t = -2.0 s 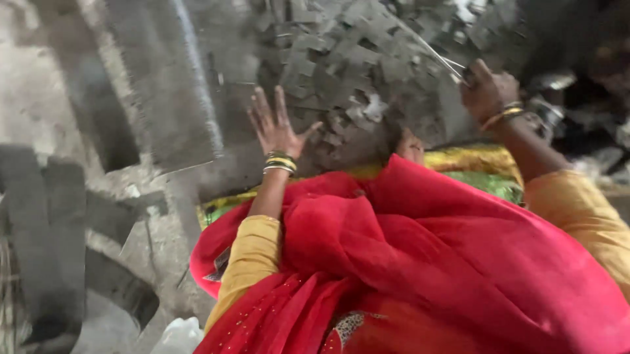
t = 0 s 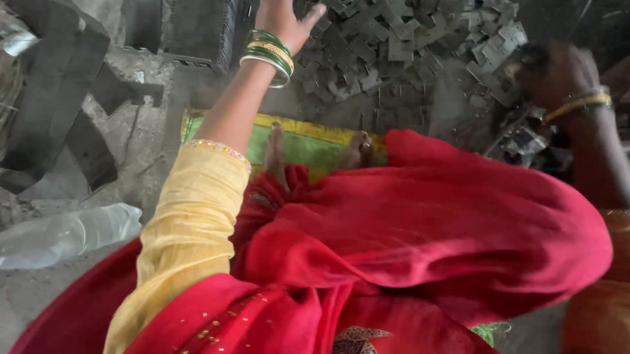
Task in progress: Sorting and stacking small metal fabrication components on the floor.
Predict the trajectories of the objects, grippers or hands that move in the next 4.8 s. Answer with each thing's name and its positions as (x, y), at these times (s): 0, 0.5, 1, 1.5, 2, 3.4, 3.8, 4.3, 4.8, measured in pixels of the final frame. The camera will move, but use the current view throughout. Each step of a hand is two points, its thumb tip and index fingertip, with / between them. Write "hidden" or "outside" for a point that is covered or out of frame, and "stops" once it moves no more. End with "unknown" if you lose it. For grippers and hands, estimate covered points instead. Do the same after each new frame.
first stack of notched metal plates: hidden hidden hidden outside outside outside outside (350, 5) (386, 21)
left hand: (323, 8)/outside (339, 10)/outside (340, 13)/outside outside outside outside outside outside (379, 29)/(359, 24)
right hand: (511, 67)/(526, 62) (379, 50)/(358, 27) (419, 59)/(415, 61) (448, 18)/(452, 0) (476, 38)/(487, 21) (381, 40)/(389, 20) (413, 19)/outside (419, 74)/(413, 65) (436, 47)/(426, 27)

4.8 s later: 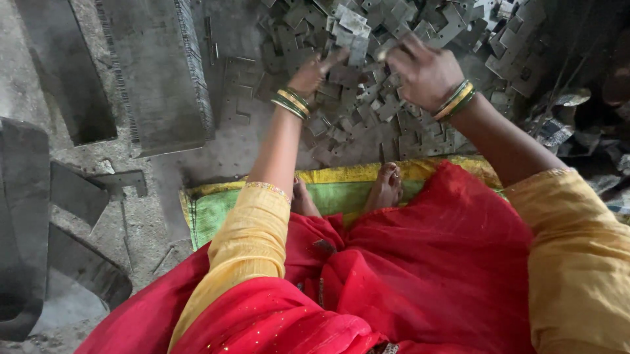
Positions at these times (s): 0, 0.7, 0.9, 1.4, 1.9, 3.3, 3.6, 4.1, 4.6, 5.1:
first stack of notched metal plates: (345, 44) (330, 38) (325, 34) (330, 55) (331, 57) (349, 59) (352, 60) (353, 75) (355, 70) (358, 65)
left hand: (339, 56)/(319, 51) (338, 52)/(317, 37) (335, 53)/(323, 37) (318, 36)/(321, 29) (323, 39)/(336, 46) (338, 39)/(340, 31) (340, 37)/(345, 35) (332, 57)/(328, 39) (333, 49)/(335, 41) (330, 38)/(351, 36)
right hand: (402, 70)/(386, 55) (392, 47)/(367, 21) (385, 58)/(366, 19) (396, 55)/(392, 53) (409, 39)/(415, 13) (410, 64)/(425, 49) (413, 67)/(417, 51) (431, 67)/(421, 45) (445, 51)/(456, 13) (422, 47)/(427, 31)

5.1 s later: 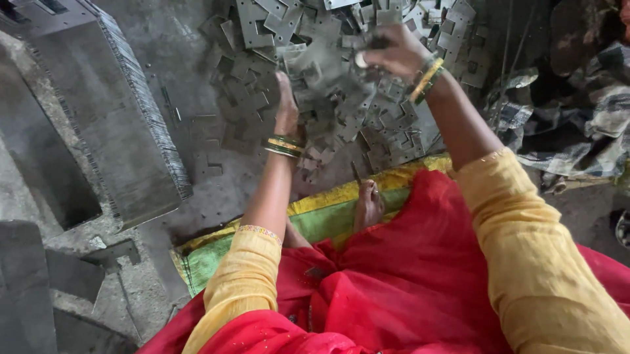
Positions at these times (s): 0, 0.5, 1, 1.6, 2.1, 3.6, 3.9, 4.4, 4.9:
first stack of notched metal plates: (311, 90) (304, 89) (308, 105) (300, 91) (303, 90) (298, 94) (301, 92) (309, 98) (312, 91)
left hand: (277, 74)/(299, 66) (280, 82)/(282, 72) (282, 80)/(299, 75) (267, 83)/(272, 72) (266, 89)/(272, 71) (278, 85)/(286, 76) (283, 81)/(299, 77) (278, 90)/(288, 81) (298, 93)/(311, 84)
right hand: (364, 61)/(366, 46) (381, 34)/(403, 3) (392, 32)/(396, 15) (386, 51)/(387, 36) (368, 37)/(375, 20) (356, 85)/(383, 57) (359, 76)/(369, 66) (433, 19)/(452, 16) (406, 48)/(416, 26)

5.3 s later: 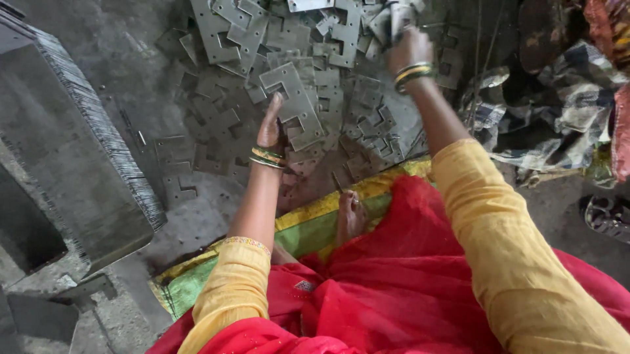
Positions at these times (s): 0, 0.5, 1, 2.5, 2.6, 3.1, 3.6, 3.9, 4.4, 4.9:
first stack of notched metal plates: (293, 105) (290, 113) (291, 109) (291, 116) (279, 122) (139, 185) (132, 203) (120, 209) (113, 214) (123, 204)
left hand: (276, 96)/(291, 91) (264, 95)/(284, 89) (270, 100)/(289, 91) (276, 117)/(293, 106) (267, 113)/(286, 104) (169, 199)/(156, 164) (95, 191)/(111, 183) (33, 203)/(74, 178) (15, 217)/(87, 192) (147, 221)/(100, 179)
right hand: (397, 45)/(402, 41) (382, 37)/(405, 10) (358, 60)/(360, 35) (339, 106)/(331, 76) (317, 109)/(308, 77) (172, 184)/(177, 112) (165, 207)/(154, 136) (154, 209)/(130, 152) (153, 187)/(155, 163) (160, 207)/(142, 150)

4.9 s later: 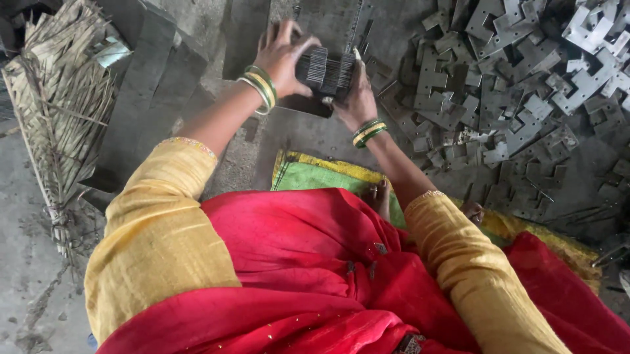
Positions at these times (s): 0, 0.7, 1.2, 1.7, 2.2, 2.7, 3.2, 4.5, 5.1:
first stack of notched metal plates: (325, 72) outside outside outside outside outside outside outside hidden
second stack of notched metal plates: hidden hidden hidden hidden (565, 47) (580, 62) (525, 95) (489, 93) (493, 83)
right hand: (325, 98)/(361, 47) (334, 145)/(324, 121) (509, 96)/(510, 80) (606, 82)/outside (619, 97)/(629, 83) (628, 98)/outside (611, 89)/outside (560, 117)/(580, 98) (498, 155)/(492, 137)

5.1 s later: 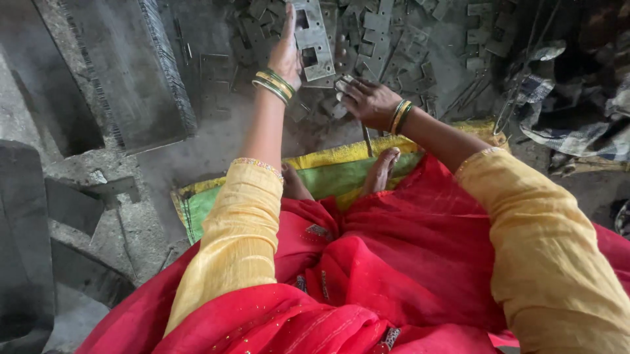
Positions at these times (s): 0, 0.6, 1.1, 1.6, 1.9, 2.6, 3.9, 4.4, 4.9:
second stack of notched metal plates: (313, 41) (325, 37) (341, 57) (337, 65) (340, 71) (342, 64) (328, 55) (336, 70) (301, 50)
left hand: (290, 13)/(311, 24) (306, 23)/(304, 12) (332, 39)/(335, 37) (341, 55)/(330, 47) (337, 45)/(330, 42) (324, 36)/(332, 35) (299, 25)/(295, 9) (313, 46)/(313, 28) (268, 23)/(293, 15)
right hand: (358, 107)/(342, 94) (409, 67)/(402, 49) (409, 87)/(396, 60) (407, 79)/(400, 45) (401, 65)/(389, 41) (411, 44)/(423, 29) (436, 79)/(438, 70) (382, 51)/(403, 19) (359, 41)/(385, 15)

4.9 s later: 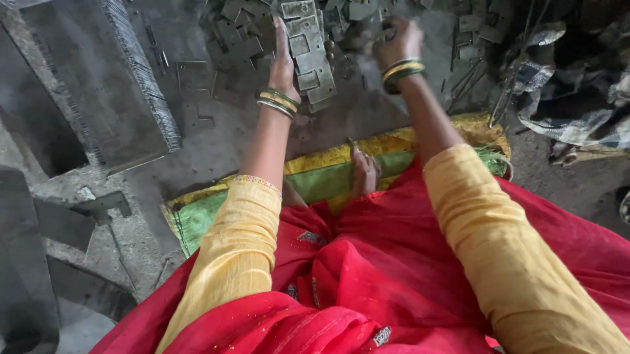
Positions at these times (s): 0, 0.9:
left hand: (274, 28)/(299, 17) (260, 24)/(304, 28)
right hand: (367, 42)/(394, 13) outside

